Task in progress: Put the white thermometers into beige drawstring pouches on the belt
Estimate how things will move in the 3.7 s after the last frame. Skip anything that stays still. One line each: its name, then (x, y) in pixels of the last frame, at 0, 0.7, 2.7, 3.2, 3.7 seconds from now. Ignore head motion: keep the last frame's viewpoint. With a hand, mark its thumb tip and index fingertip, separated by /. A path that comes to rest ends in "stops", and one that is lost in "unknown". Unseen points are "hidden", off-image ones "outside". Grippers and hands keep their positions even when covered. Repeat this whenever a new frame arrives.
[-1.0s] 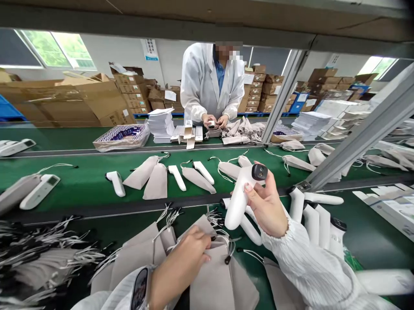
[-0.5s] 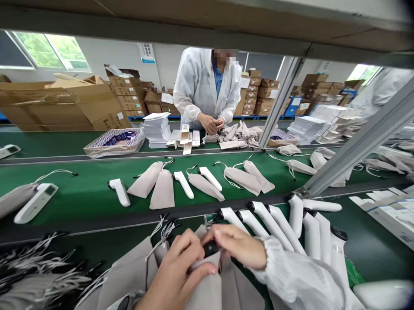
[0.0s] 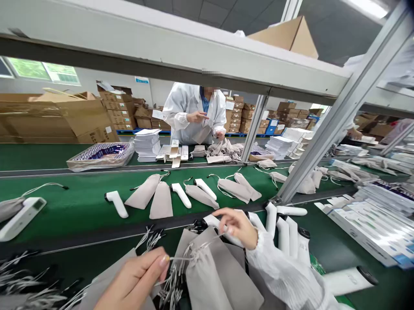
beige drawstring pouch: (234, 277) (195, 265) (230, 198) hidden hidden
white thermometer: (182, 195) (182, 195) (182, 195) (194, 192) (207, 188)
left hand: (175, 255)/(161, 286) (182, 250)/(194, 236) (191, 237)/(190, 222) unknown
right hand: (218, 236)/(210, 217) (222, 179)/(223, 171) (217, 189)/(224, 181) unknown

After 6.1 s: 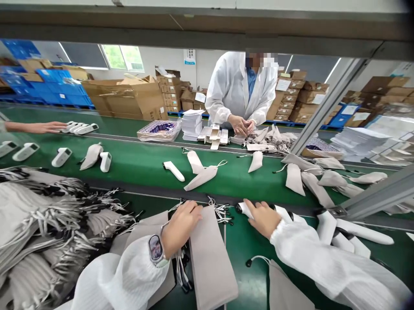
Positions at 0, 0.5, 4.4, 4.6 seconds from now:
white thermometer: (248, 211) (233, 185) hidden hidden
beige drawstring pouch: hidden hidden (187, 282) (204, 274)
left hand: (199, 213)/(204, 209) (185, 225)/(196, 219) (232, 228)/(226, 224) (217, 229)/(214, 233)
right hand: (251, 217)/(245, 200) (237, 177)/(241, 161) (227, 217)/(219, 223) (248, 219)/(237, 220)

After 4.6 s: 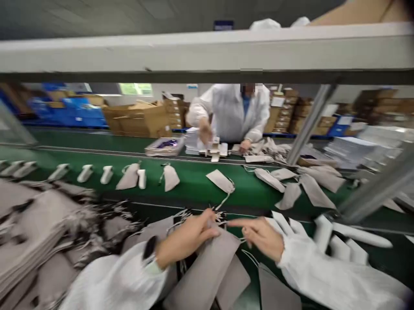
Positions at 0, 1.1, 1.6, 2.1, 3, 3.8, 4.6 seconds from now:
beige drawstring pouch: (232, 282) (223, 269) (215, 228) (234, 251) (223, 259) hidden hidden
beige drawstring pouch: hidden hidden hidden hidden (248, 277) (235, 278) (242, 266)
left hand: (216, 229)/(214, 234) (206, 229)/(211, 225) (204, 229)/(203, 231) (233, 236)/(231, 239) (220, 206)/(222, 216) (217, 236)/(215, 243) (216, 226)/(207, 235)
right hand: (243, 221)/(236, 225) (270, 231)/(268, 219) unknown

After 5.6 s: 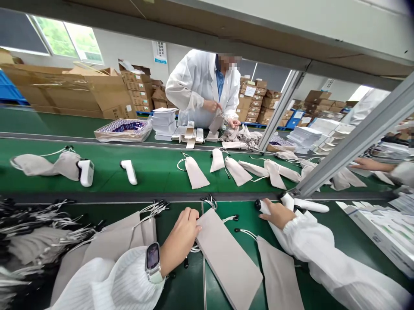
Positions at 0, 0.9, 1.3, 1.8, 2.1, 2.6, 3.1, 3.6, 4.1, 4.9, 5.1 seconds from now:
white thermometer: (268, 215) (217, 186) hidden hidden hidden hidden hidden hidden hidden hidden hidden
beige drawstring pouch: (228, 258) (228, 259) (210, 233) (231, 166) (230, 172) (230, 172) (230, 172) (230, 172) hidden hidden hidden
white thermometer: (288, 201) (288, 201) (288, 201) (288, 201) (286, 200) (285, 198) (261, 197) hidden hidden hidden hidden
beige drawstring pouch: hidden hidden (236, 259) (236, 259) (237, 238) (238, 239) (230, 258) (234, 231) hidden hidden hidden
white thermometer: hidden hidden hidden hidden hidden hidden hidden hidden hidden (288, 215) (273, 220)
beige drawstring pouch: hidden hidden hidden hidden hidden hidden (264, 260) (264, 260) (264, 260) (218, 248) (214, 246)
left hand: (199, 225)/(202, 226) (205, 213)/(206, 219) (202, 205)/(198, 212) (224, 212)/(225, 202) (217, 211)/(217, 206) (214, 215)/(213, 212) (228, 209)/(228, 213) (215, 202)/(202, 213) (256, 258)/(257, 237) (210, 220)/(211, 209) (211, 213)/(215, 207)
right hand: (263, 214)/(264, 204) (217, 176)/(214, 171) (229, 175)/(224, 181) (236, 166)/(234, 163) (258, 180)/(257, 181) (274, 202)/(278, 191) (242, 181)/(238, 170) (255, 174)/(244, 184) unknown

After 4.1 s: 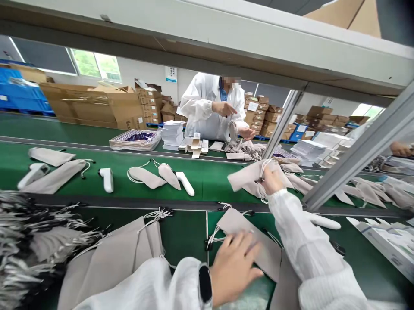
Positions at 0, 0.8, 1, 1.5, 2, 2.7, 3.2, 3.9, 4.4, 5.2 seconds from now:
white thermometer: hidden (293, 229) (278, 233) (250, 205) (240, 196) (237, 196) (223, 208) hidden hidden hidden
beige drawstring pouch: (254, 241) (222, 261) (217, 259) (225, 270) (232, 263) (238, 266) (208, 257) (238, 248) (239, 241) hidden
beige drawstring pouch: hidden hidden hidden hidden hidden hidden (265, 256) (265, 256) (265, 256) (226, 292)
left hand: (261, 271)/(261, 249) (213, 230)/(214, 219) (214, 223)/(218, 217) (217, 229)/(215, 226) (215, 229)/(214, 235) (222, 225)/(223, 232) (216, 208)/(217, 212) (217, 203)/(210, 225) (229, 206)/(202, 228) (218, 240)/(221, 235)

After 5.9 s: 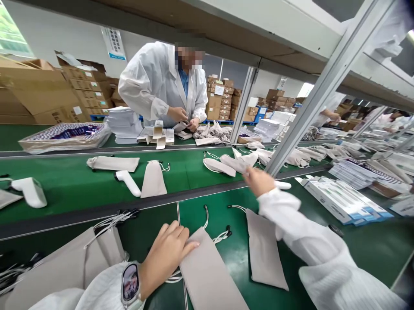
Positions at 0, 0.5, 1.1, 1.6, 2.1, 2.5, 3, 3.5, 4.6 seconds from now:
white thermometer: (279, 185) (260, 171) (199, 188) (196, 208) hidden hidden hidden hidden hidden
beige drawstring pouch: (210, 276) (200, 279) (202, 269) (187, 272) (199, 256) (223, 193) (214, 170) (224, 169) (224, 169)
white thermometer: hidden (106, 179) (106, 179) (106, 179) (106, 179) (106, 179) (106, 179) (149, 167) (200, 198)
beige drawstring pouch: hidden hidden hidden hidden hidden (200, 281) (191, 277) (191, 268) (200, 287)
left hand: (198, 241)/(186, 246) (190, 263)/(187, 255) (192, 226)/(186, 238) (195, 215)/(189, 220) (182, 230)/(166, 243) (194, 215)/(191, 212) (188, 244)/(178, 248) (189, 245)/(181, 245) (186, 248)/(185, 257)
right hand: (245, 183)/(246, 180) (258, 176)/(258, 171) (203, 178)/(203, 169) (195, 192)/(194, 212) (226, 195)/(211, 187) (213, 181)/(217, 170) (202, 162)/(202, 161) (148, 172)/(151, 170) (194, 211)/(205, 176)

